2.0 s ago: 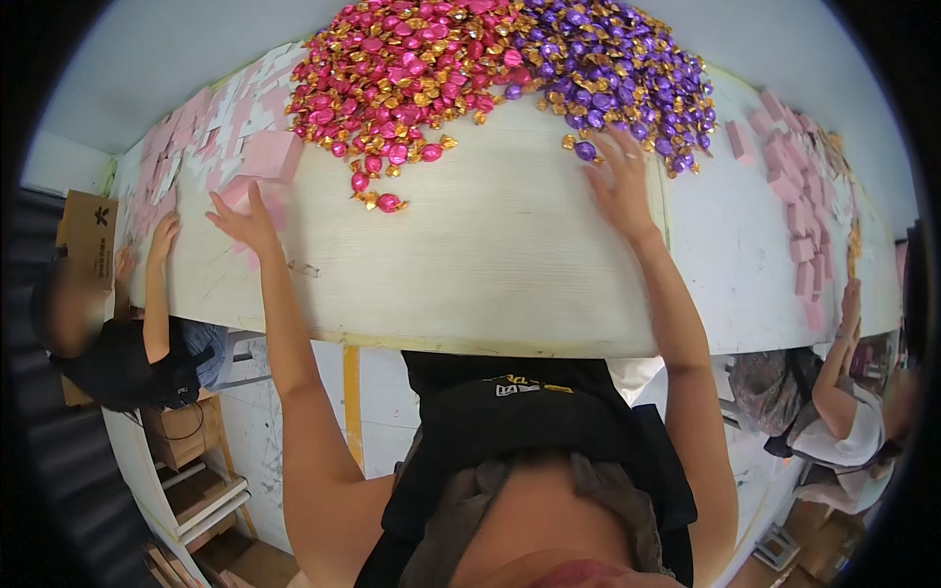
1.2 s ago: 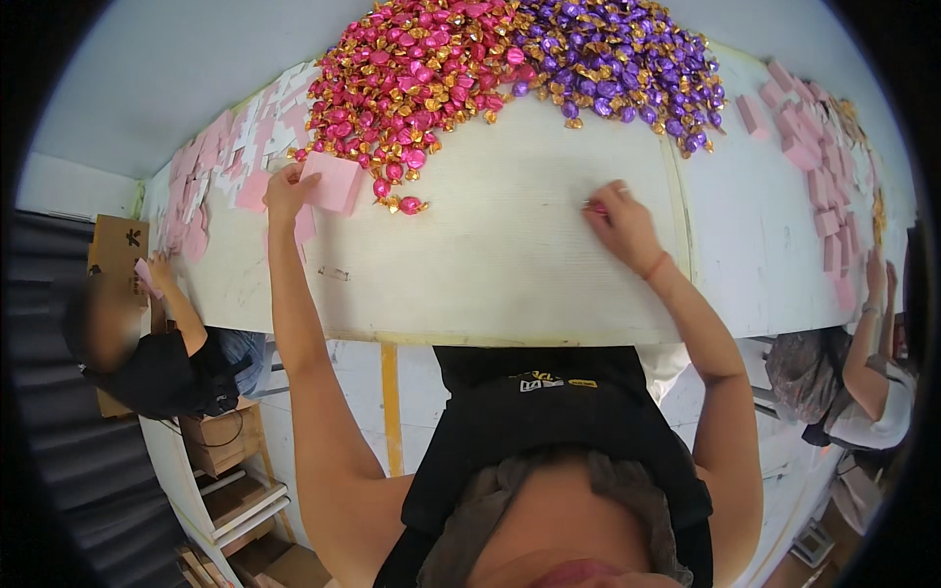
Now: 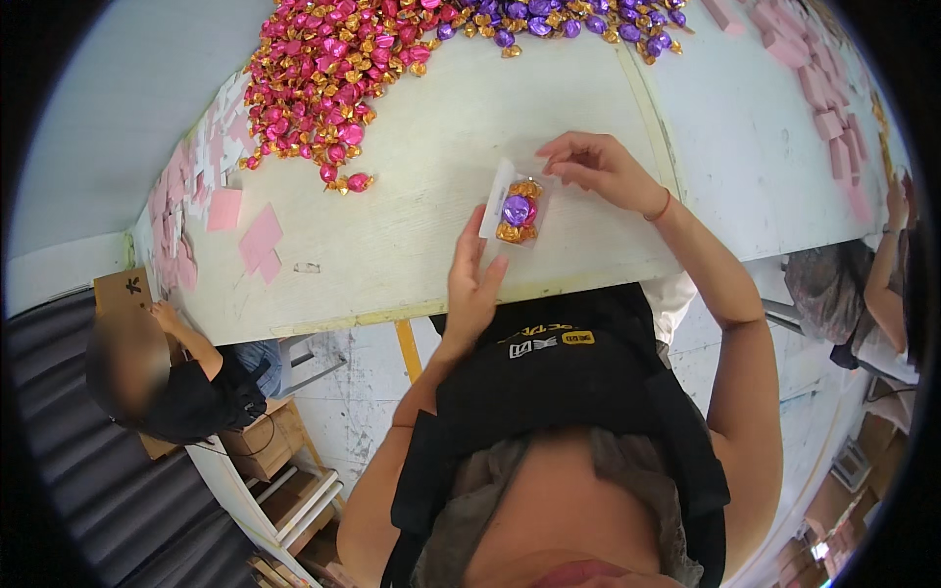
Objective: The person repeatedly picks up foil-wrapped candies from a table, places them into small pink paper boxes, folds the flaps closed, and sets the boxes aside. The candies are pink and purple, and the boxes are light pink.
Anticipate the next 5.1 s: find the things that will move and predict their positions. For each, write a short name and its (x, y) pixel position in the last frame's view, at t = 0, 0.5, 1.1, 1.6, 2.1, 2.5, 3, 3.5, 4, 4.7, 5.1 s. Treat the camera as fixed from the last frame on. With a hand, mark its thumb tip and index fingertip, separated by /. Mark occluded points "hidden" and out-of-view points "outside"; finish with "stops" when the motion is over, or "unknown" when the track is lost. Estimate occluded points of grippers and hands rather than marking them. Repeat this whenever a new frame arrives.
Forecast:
light pink paper box: (518, 207) (527, 217) (542, 215) (539, 213) (552, 215) hidden hidden hidden hidden hidden hidden
light pink paper box: (225, 209) (225, 209) (225, 209) (225, 209) (225, 209) (229, 208) (333, 205) (474, 200) (513, 158) (551, 173) (554, 156)
purple foil-wrapped candy: hidden hidden hidden hidden hidden (496, 41) (491, 19) hidden hidden (568, 178) (568, 179)
pink foil-wrapped candy: hidden hidden hidden hidden hidden hidden hidden (570, 83) (507, 191) (535, 188) (549, 159)
left hand: (497, 254)/(476, 209) (518, 219)/(529, 200) (520, 240)/(529, 214) (519, 241)/(530, 229) (539, 249)/(542, 232) (230, 209)/(197, 204) (303, 226)/(325, 213) (422, 208)/(394, 158) (492, 161)/(506, 148) (508, 162)/(516, 155) (506, 158)/(514, 150)
right hand: (558, 174)/(542, 161) (558, 207)/(542, 194) (563, 227)/(554, 200) (578, 230)/(562, 214) (583, 234)/(558, 214) (630, 98)/(629, 60) (477, 55)/(472, 35) (565, 88)/(568, 80) (506, 205)/(516, 182) (546, 243)/(541, 232) (543, 200)/(543, 173)

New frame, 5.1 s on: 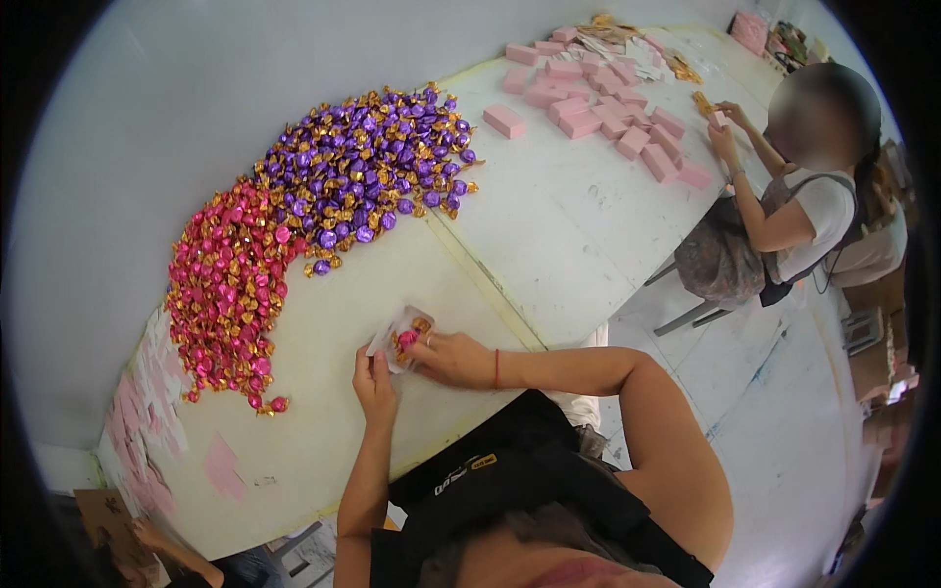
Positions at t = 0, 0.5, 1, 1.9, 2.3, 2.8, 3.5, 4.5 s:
light pink paper box: (403, 340) (392, 354) (405, 356) (412, 368) (420, 364) (428, 364) (408, 377) (412, 385)
left hand: (376, 353)/(381, 343) (393, 347)/(394, 336) (402, 360)/(403, 337) (423, 377)/(424, 354) (419, 379)/(421, 366) (432, 386)/(420, 372) (430, 377)/(426, 368) (434, 396)/(426, 393)
right hand: (418, 372)/(406, 353) (443, 336)/(421, 334) (454, 323)/(443, 307) (453, 362)/(436, 344) (451, 365)/(438, 353) (449, 375)/(438, 363) (454, 361)/(437, 357) (460, 368)/(442, 362)

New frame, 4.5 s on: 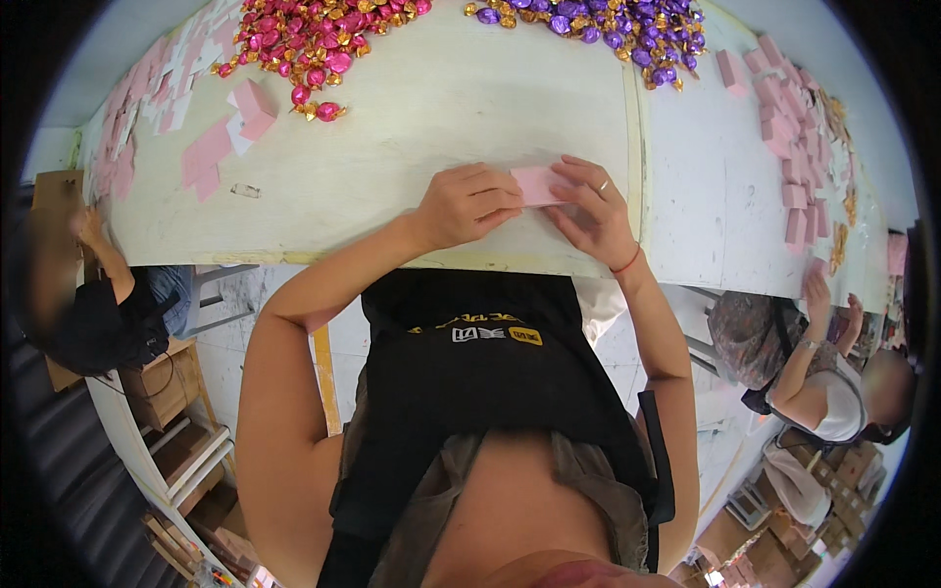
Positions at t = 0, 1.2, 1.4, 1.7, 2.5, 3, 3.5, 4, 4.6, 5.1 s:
light pink paper box: (251, 110) (264, 108) (300, 125) (451, 127) (482, 160) (493, 169) (496, 177) (492, 179) (496, 185) (495, 188)
purple foil-wrapped candy: hidden hidden (608, 63) (427, 15) (468, 109) (496, 185) (499, 195) hidden hidden hidden
pink foil-wrapped candy: hidden hidden hidden hidden (473, 161) (474, 178) (476, 185) (478, 192) hidden hidden
pink foil-wrapped candy: (328, 112) (328, 112) (328, 112) (446, 101) (472, 106) stops
pink foil-wrapped candy: (300, 96) (300, 96) (322, 96) (376, 100) stops
left hand: (514, 213)/(515, 204) (254, 97)/(241, 97) (300, 109)/(288, 106) (463, 173)/(468, 153) (454, 158)/(464, 137) (454, 172)/(462, 129) (489, 187)/(473, 151) (468, 196)/(473, 144) (472, 187)/(473, 166) (495, 205)/(483, 164)
right hand: (557, 209)/(553, 189) (612, 49)/(625, 29) (597, 59)/(612, 47) (427, 19)/outside (488, 191)/(466, 172) (540, 176)/(529, 152) (519, 194)/(508, 152) (511, 207)/(496, 173) (510, 220)/(497, 185) (514, 214)/(504, 172)

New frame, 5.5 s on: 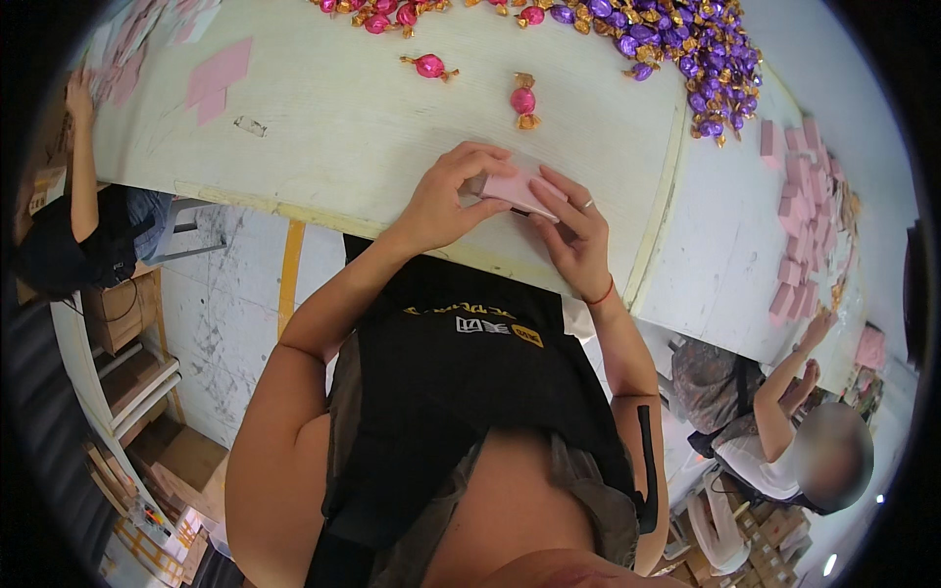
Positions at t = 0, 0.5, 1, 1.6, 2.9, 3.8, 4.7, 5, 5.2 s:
light pink paper box: (520, 191) (524, 195) (523, 187) (539, 197) hidden hidden hidden hidden hidden
light pink paper box: hidden (325, 75) (325, 75) (325, 75) (327, 69) hidden (530, 192) (530, 190) (533, 200)
pink foil-wrapped candy: (523, 101) (523, 101) (523, 101) (523, 101) hidden hidden (504, 196) (508, 203) hidden
purple foil-wrapped candy: hidden hidden hidden hidden (633, 76) hidden (527, 188) (529, 189) hidden
left hand: (502, 209)/(509, 175) (489, 212)/(486, 207) (495, 207)/(512, 201) (512, 213)/(528, 212) (327, 54)/(353, 11) (490, 173)/(501, 135) (500, 171)/(511, 157) (493, 175)/(507, 166) (483, 179)/(506, 184)
right hand: (533, 220)/(532, 186) (550, 234)/(541, 221) (549, 225)/(540, 209) (554, 232)/(556, 225) (606, 75)/(618, 63) (503, 163)/(498, 144) (561, 209)/(563, 185) (555, 207)/(552, 184) (562, 217)/(552, 193)

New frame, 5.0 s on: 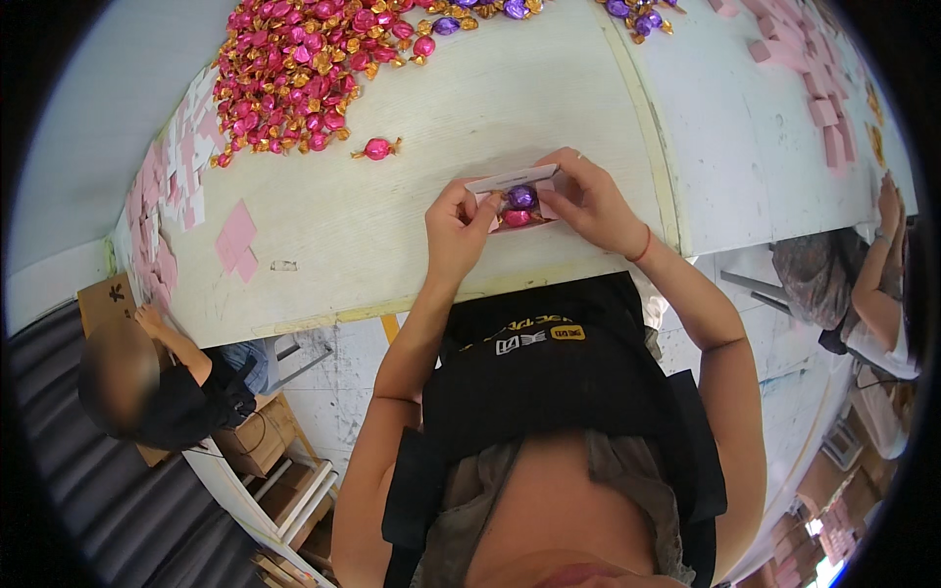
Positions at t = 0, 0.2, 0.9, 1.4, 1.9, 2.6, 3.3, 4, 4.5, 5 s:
light pink paper box: (516, 201) (521, 210) (519, 207) (522, 208) (522, 210) (539, 228) outside hidden hidden hidden
pink foil-wrapped candy: (376, 148) (376, 148) (376, 148) (376, 148) (376, 148) (376, 148) (421, 130) hidden hidden hidden
left hand: (488, 202)/(493, 188) (480, 211)/(498, 206) (505, 232)/(510, 210) (504, 232)/(497, 229) (488, 233)/(490, 236) (514, 245)/(518, 245) (413, 138)/(411, 105) (741, 174)/(754, 161) (717, 181)/(726, 169) (741, 122)/(740, 90)
right hand: (553, 199)/(534, 182) (562, 206)/(535, 193) (550, 229)/(532, 203) (555, 229)/(537, 212) (554, 240)/(544, 229) (565, 253)/(542, 239) (708, 49)/(725, 21) (848, 79)/(849, 82) unknown

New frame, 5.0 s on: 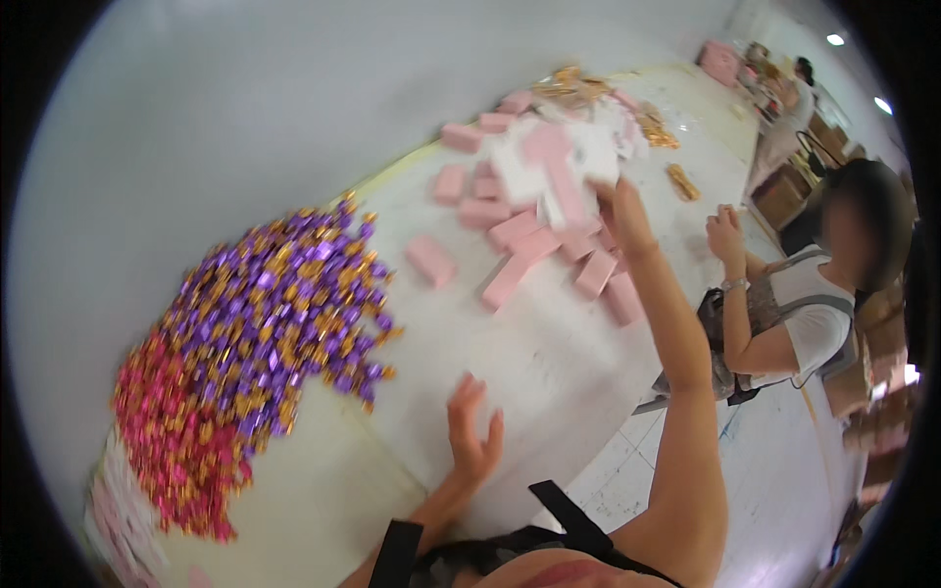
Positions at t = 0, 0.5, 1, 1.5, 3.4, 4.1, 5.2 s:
pink and white foldable box blank: (559, 169) (413, 441) (383, 514) (380, 587) (392, 574) (381, 568) (375, 563)
flat pink and white box blanks: (541, 159) (405, 471) (386, 533) stops
left hand: (494, 414)/(477, 391) (411, 514)/(389, 482) (393, 548)/(342, 525) outside/(345, 578) (376, 579)/outside (374, 584)/outside (389, 579)/(380, 582)
right hand: (594, 187)/(590, 181) (451, 454)/(449, 426) (422, 506)/(415, 485) (386, 586)/(368, 578) (446, 584)/outside (428, 581)/(410, 576) (413, 555)/(391, 568)

